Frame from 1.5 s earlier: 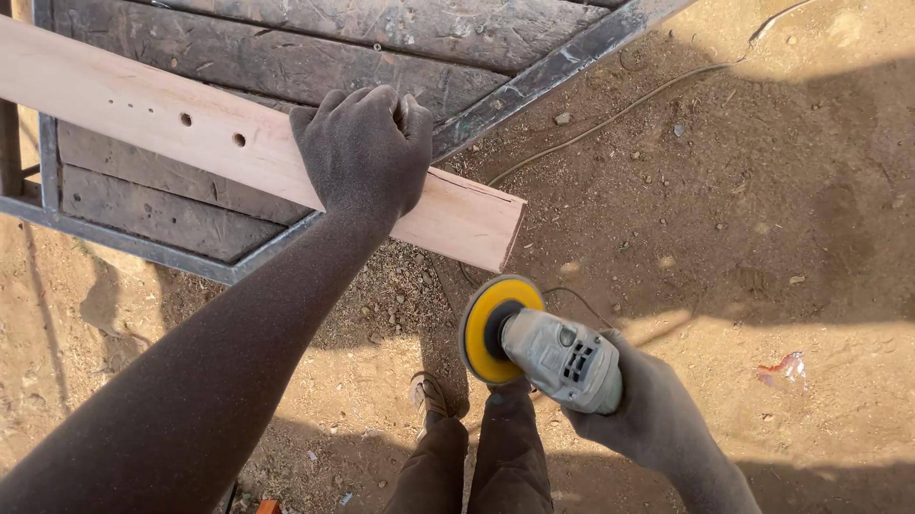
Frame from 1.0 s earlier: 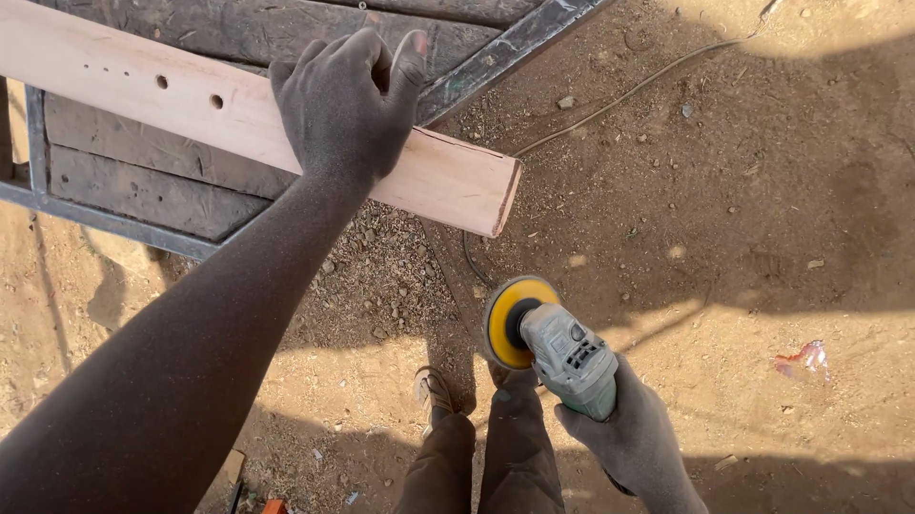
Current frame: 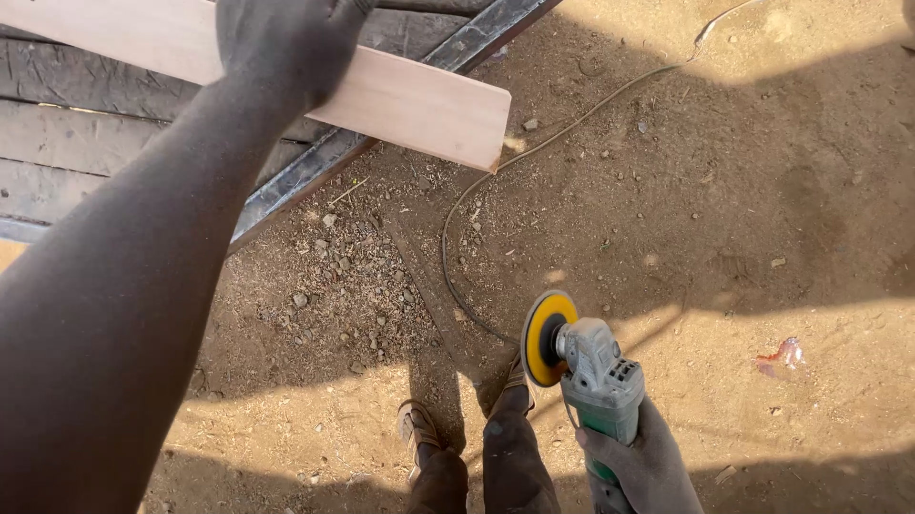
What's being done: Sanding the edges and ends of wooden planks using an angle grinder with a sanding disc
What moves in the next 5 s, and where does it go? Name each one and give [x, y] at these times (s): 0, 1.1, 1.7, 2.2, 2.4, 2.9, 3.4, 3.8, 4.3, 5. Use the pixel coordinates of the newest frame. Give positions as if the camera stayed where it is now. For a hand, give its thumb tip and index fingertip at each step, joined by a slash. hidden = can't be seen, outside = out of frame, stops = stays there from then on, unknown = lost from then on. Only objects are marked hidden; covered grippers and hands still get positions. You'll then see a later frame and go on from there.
long pale wooden plank with holes: hidden [167, 14] [171, 19] [173, 23] [177, 29] [168, 29] [168, 37] stops
green angle grinder with yellow sanding disc: [600, 393] [557, 299] [567, 264] [568, 289] [568, 255] [615, 254] [607, 144] [608, 155] stops
right hand: [579, 435]/[590, 394] [521, 337]/[545, 311] [532, 306]/[560, 269] [539, 329]/[562, 280] [537, 299]/[564, 274] [574, 302]/[601, 253] [588, 195]/[626, 125] [602, 210]/[636, 133] [603, 217]/[641, 146] [598, 206]/[634, 147]

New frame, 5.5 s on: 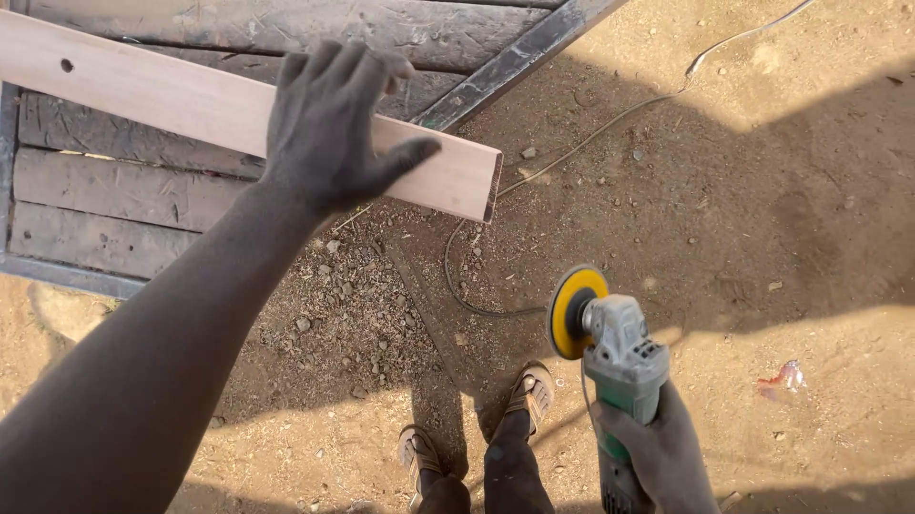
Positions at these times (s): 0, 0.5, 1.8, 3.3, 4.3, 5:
long pale wooden plank with holes: [229, 111] [220, 126] [215, 89] [229, 94] [222, 99] [223, 63]
green angle grinder with yellow sanding disc: [625, 374] [613, 429] [613, 209] [607, 243] [617, 420] [629, 231]
left hand: [435, 147]/[400, 84] [462, 210]/[460, 153] [371, 54]/[350, 95] [375, 57]/[355, 95] [415, 224]/[439, 147] [377, 10]/[358, 65]
right hand: [599, 407]/[613, 382] [593, 463]/[605, 413] [583, 249]/[622, 190] [590, 284]/[635, 243] [600, 465]/[622, 403] [591, 270]/[623, 241]

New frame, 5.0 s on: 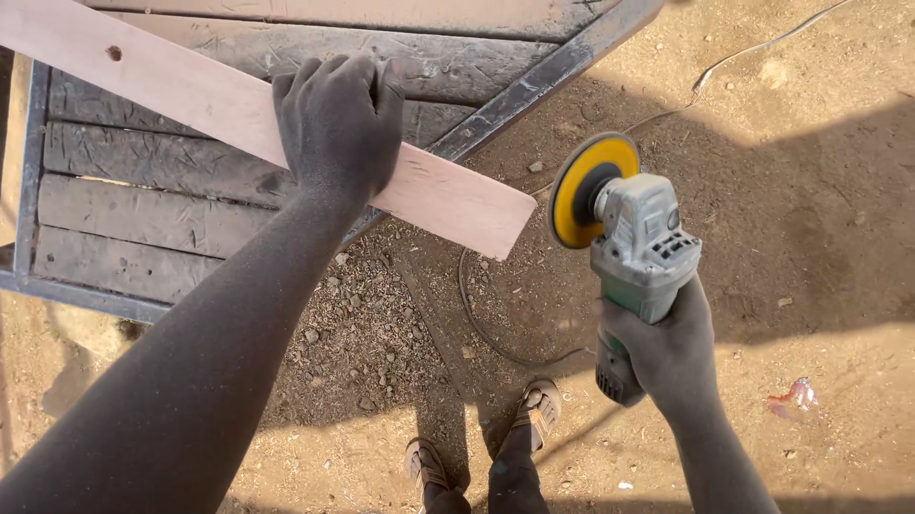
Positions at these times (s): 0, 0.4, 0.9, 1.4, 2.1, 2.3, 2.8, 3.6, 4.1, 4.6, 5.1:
long pale wooden plank with holes: [250, 114] [231, 108] [229, 112] [223, 107] [231, 108] [233, 109] [234, 107] [238, 106] [256, 111] [301, 121] [325, 80]
green angle grinder with yellow sanding disc: [640, 271] [645, 246] [636, 239] [627, 239] [620, 265] [626, 263] [637, 248] [597, 315] [646, 300] [636, 438] [618, 388]
left hand: [396, 62]/[377, 112] [385, 76]/[379, 112] [384, 81]/[378, 110] [384, 82]/[378, 108] [385, 81]/[377, 110] [386, 79]/[379, 108] [386, 81]/[377, 109] [390, 84]/[377, 112] [406, 77]/[378, 116] [530, 238]/[491, 156] [443, 22]/[407, 69]
right hand: [603, 309]/[634, 280] [607, 283]/[644, 238] [603, 281]/[632, 231] [598, 279]/[623, 223] [599, 308]/[640, 257] [603, 305]/[644, 260] [605, 292]/[652, 249] [572, 361]/[594, 308] [616, 329]/[627, 307] [615, 462]/[623, 450] [589, 415]/[605, 391]

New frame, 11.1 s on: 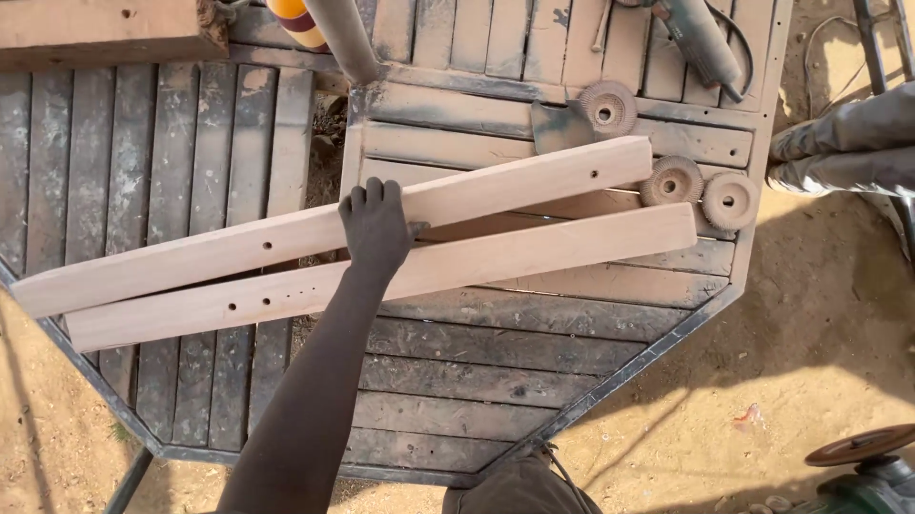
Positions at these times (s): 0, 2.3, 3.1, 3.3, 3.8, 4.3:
long pale wooden plank with holes: [343, 226] [369, 219] stops
green angle grinder with yellow sanding disc: hidden [756, 392] [710, 434] [600, 400] [512, 426] [559, 364]
left hand: [421, 226]/[391, 193] outside/[720, 427] [733, 500]/[729, 474] [649, 481]/[613, 450] [579, 458]/[560, 437] [474, 485]/[464, 477]

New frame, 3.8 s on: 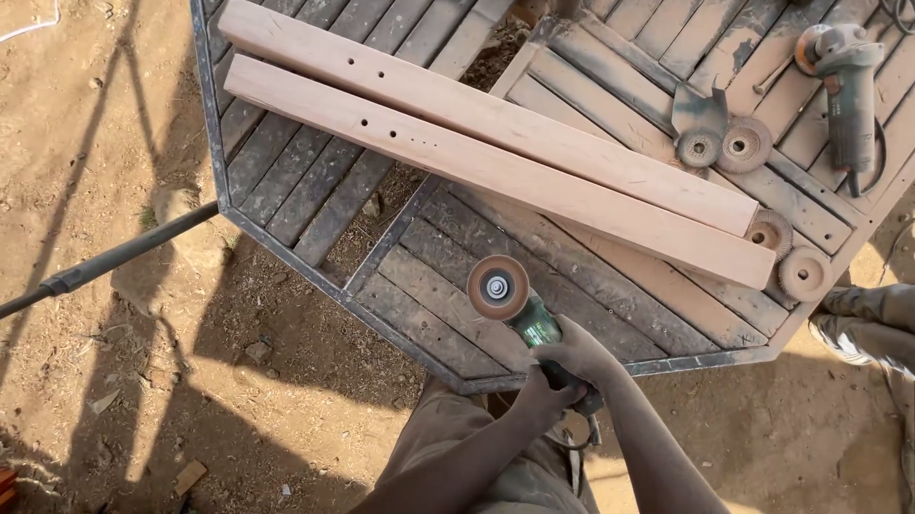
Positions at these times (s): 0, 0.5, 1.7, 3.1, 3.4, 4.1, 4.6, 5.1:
green angle grinder with yellow sanding disc: [540, 331] [603, 307] [630, 306] [630, 306] [630, 306] [630, 306] [630, 306] [623, 311]
short reddish-brown plank with two holes: outside outside outside outside outside outside [372, 243] [408, 272]
left hand: [585, 384]/[570, 368] [466, 378]/[455, 373] [415, 455]/[410, 456] outside outside outside [392, 281]/[426, 245] [386, 299]/[387, 261]
right hand: [532, 350]/[538, 325] [601, 342]/[623, 315] [678, 352]/[704, 321] outside unknown

